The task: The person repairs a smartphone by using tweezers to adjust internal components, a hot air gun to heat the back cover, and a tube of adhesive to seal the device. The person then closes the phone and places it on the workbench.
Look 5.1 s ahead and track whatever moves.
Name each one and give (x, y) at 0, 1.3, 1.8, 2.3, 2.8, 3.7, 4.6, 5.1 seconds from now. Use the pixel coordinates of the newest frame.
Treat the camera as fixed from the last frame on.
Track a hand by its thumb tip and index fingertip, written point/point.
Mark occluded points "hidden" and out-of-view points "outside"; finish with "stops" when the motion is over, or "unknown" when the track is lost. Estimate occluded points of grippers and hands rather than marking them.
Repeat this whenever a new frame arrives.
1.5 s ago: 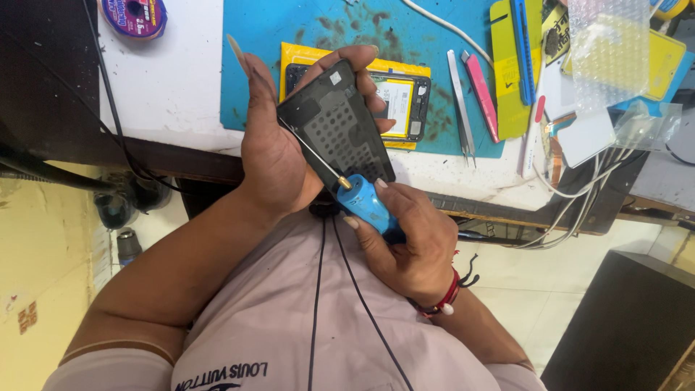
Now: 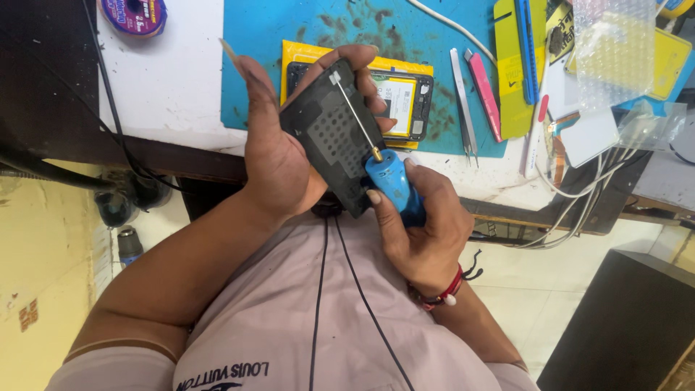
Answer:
black phone back cover: (337, 136) (339, 129) (317, 109) (271, 82) (251, 78) (284, 129) (363, 142) (489, 135)
blue rotary tool with metal rod: (391, 182) (368, 200) (373, 211) (385, 223) (418, 211) (554, 93) stops
left hand: (224, 54)/(358, 70) (227, 48)/(363, 63) (170, 20)/(317, 41) outside/(234, 9) outside (205, 77)/(264, 62) (306, 85)/(338, 80) (403, 167)/(422, 160)
right hand: (374, 193)/(408, 170) (356, 215)/(387, 183) (361, 227)/(387, 196) (371, 237)/(396, 207) (411, 215)/(439, 191) (376, 188)/(369, 193) (422, 179)/(411, 187) (500, 157)/(483, 134)

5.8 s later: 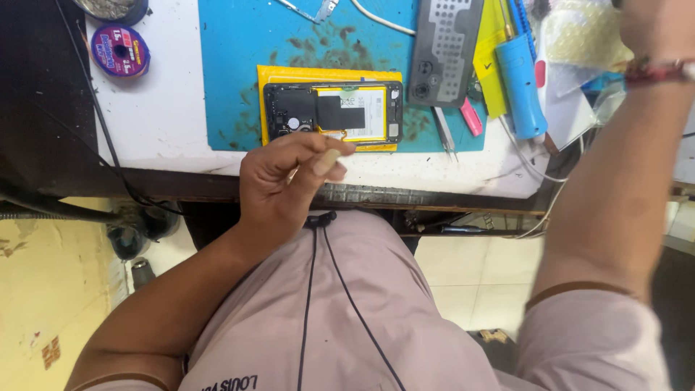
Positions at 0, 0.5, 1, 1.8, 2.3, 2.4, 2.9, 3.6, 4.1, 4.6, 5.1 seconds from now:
yellow adhesive tube: hidden hidden hidden (383, 165) (332, 53) (320, 48) (314, 45) (399, 50) (470, 68) (448, 141) (448, 164)
left hand: (329, 157)/(341, 173) (319, 163)/(331, 185) (351, 172)/(359, 173) (209, 89)/(230, 83) (324, 166)/(312, 153) (323, 166)/(310, 156) (325, 165)/(312, 155) (334, 160)/(320, 152) (338, 161)/(321, 160) (333, 164)/(321, 158) (336, 165)/(319, 167)

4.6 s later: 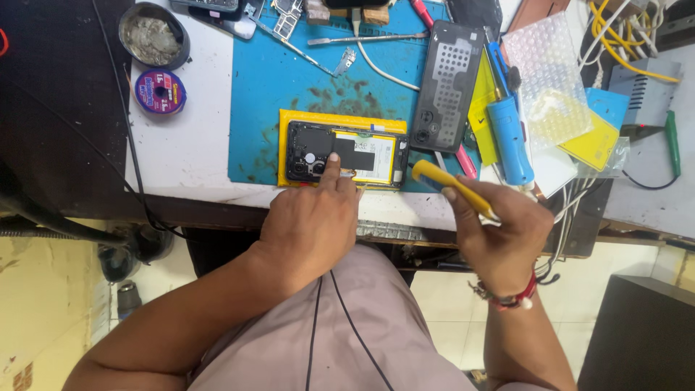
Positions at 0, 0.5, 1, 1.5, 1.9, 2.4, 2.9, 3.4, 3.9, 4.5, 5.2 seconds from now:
yellow adhesive tube: (450, 187) (449, 206) (332, 147) (306, 157) (303, 200) (354, 210) (420, 211) (460, 207) (451, 176) (448, 216) (357, 161)
left hand: (344, 201)/(333, 194) (348, 202)/(331, 202) (292, 188)/(258, 153) (301, 190)/(258, 162) (289, 189)/(260, 167) (300, 189)/(263, 168) (307, 189)/(295, 176) (309, 189)/(295, 174) (307, 190)/(291, 177) (307, 191)/(290, 176) (315, 192)/(278, 159)
right hand: (449, 187)/(465, 178) (448, 203)/(459, 195) (332, 151)/(341, 133) (315, 171)/(311, 148) (320, 220)/(306, 193) (358, 217)/(362, 204) (422, 212)/(434, 208) (460, 206)/(470, 204) (450, 176)/(464, 176) (447, 214)/(459, 213) (356, 160)/(367, 152)

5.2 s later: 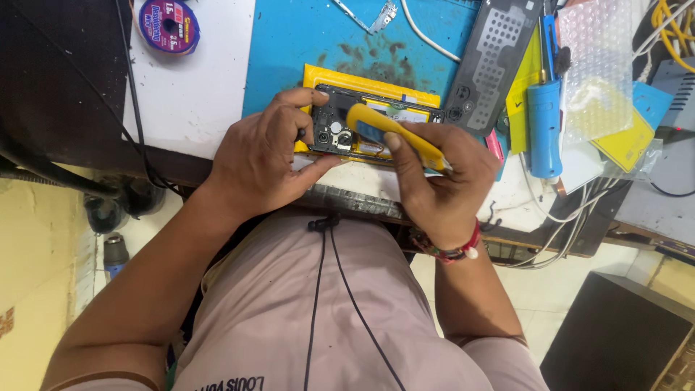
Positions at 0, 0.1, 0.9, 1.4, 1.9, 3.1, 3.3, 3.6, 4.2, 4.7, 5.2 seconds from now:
yellow adhesive tube: (395, 134) (405, 137) (363, 165) (387, 164) (402, 137) (379, 154) (379, 155) (378, 158) (380, 158) (378, 160) (354, 192)
left hand: (338, 163)/(305, 121) (335, 163)/(301, 127) (327, 161)/(301, 127) (333, 162)/(303, 129) (336, 161)/(305, 127) (258, 95)/(307, 100) (262, 96)/(312, 102) (262, 98)/(309, 103) (262, 100)/(306, 104) (264, 97)/(307, 101) (276, 103)/(312, 96)
right hand: (394, 132)/(408, 124) (405, 134)/(418, 129) (361, 165)/(375, 155) (387, 164)/(402, 157) (404, 132)/(418, 126) (416, 161)/(403, 142) (414, 164)/(402, 144) (414, 165)/(402, 147) (416, 167)/(404, 149) (413, 170)/(401, 150) (348, 227)/(372, 207)

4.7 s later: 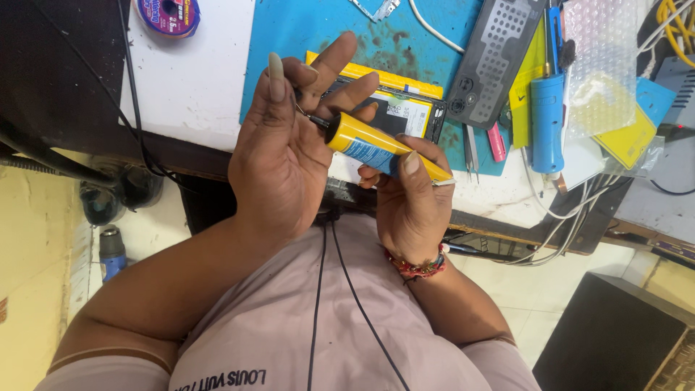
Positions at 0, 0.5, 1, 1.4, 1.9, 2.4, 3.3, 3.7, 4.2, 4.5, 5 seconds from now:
black phone back cover: (495, 56) (495, 56) (495, 56) (495, 56) (495, 56) (498, 55) (392, 131) (384, 107) (380, 114) stops
yellow adhesive tube: (381, 148) (355, 180) (369, 178) (368, 174) (367, 169) (279, 1) (227, 21) stops
left hand: (266, 77)/(311, 83) (278, 85)/(315, 79) (262, 79)/(306, 85) (267, 82)/(307, 87) (304, 107)/(346, 84) (296, 31)/outside (354, 175)/(360, 88) (354, 145)/(371, 29) (336, 153)/(353, 47) (334, 150)/(347, 65) (337, 146)/(341, 74)
right hand: (416, 160)/(404, 140) (349, 216)/(374, 196) (370, 204)/(388, 182) unknown

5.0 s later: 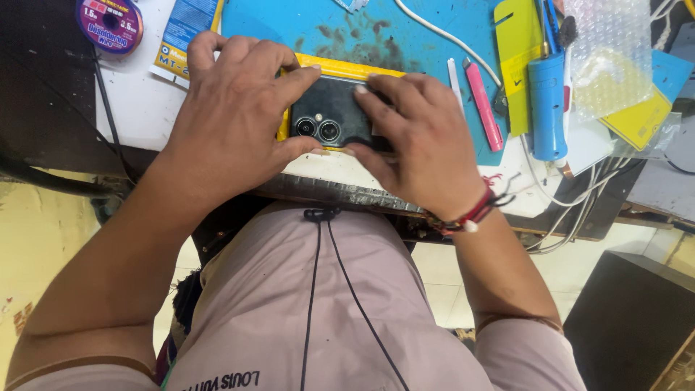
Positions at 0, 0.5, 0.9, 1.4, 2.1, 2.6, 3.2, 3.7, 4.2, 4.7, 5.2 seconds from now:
black phone back cover: (356, 113) (356, 114) (363, 115) (368, 118) (370, 125) (383, 131) (380, 122) (422, 128) (406, 195) (403, 207) (378, 191)
smartphone body: (356, 114) (356, 114) (356, 114) (356, 114) (369, 125) (382, 134) (378, 125) (420, 128) (407, 185) (404, 195) (386, 183)
left hand: (316, 150)/(313, 76) (316, 151)/(310, 77) (324, 151)/(316, 79) (332, 162)/(334, 79) (345, 168)/(354, 99) (362, 140)/(381, 122) (346, 132)/(372, 122) (392, 199)/(393, 136) (378, 176)/(390, 161) (362, 189)/(368, 163) (381, 194)/(387, 171)
right hand: (351, 151)/(362, 93) (376, 154)/(391, 82) (392, 155)/(422, 89) (384, 164)/(409, 90) (394, 165)/(396, 113) (401, 146)/(401, 119) (398, 149)/(446, 94) (413, 154)/(416, 127) (434, 199)/(440, 163) (439, 209)/(435, 176) (423, 200)/(429, 172)

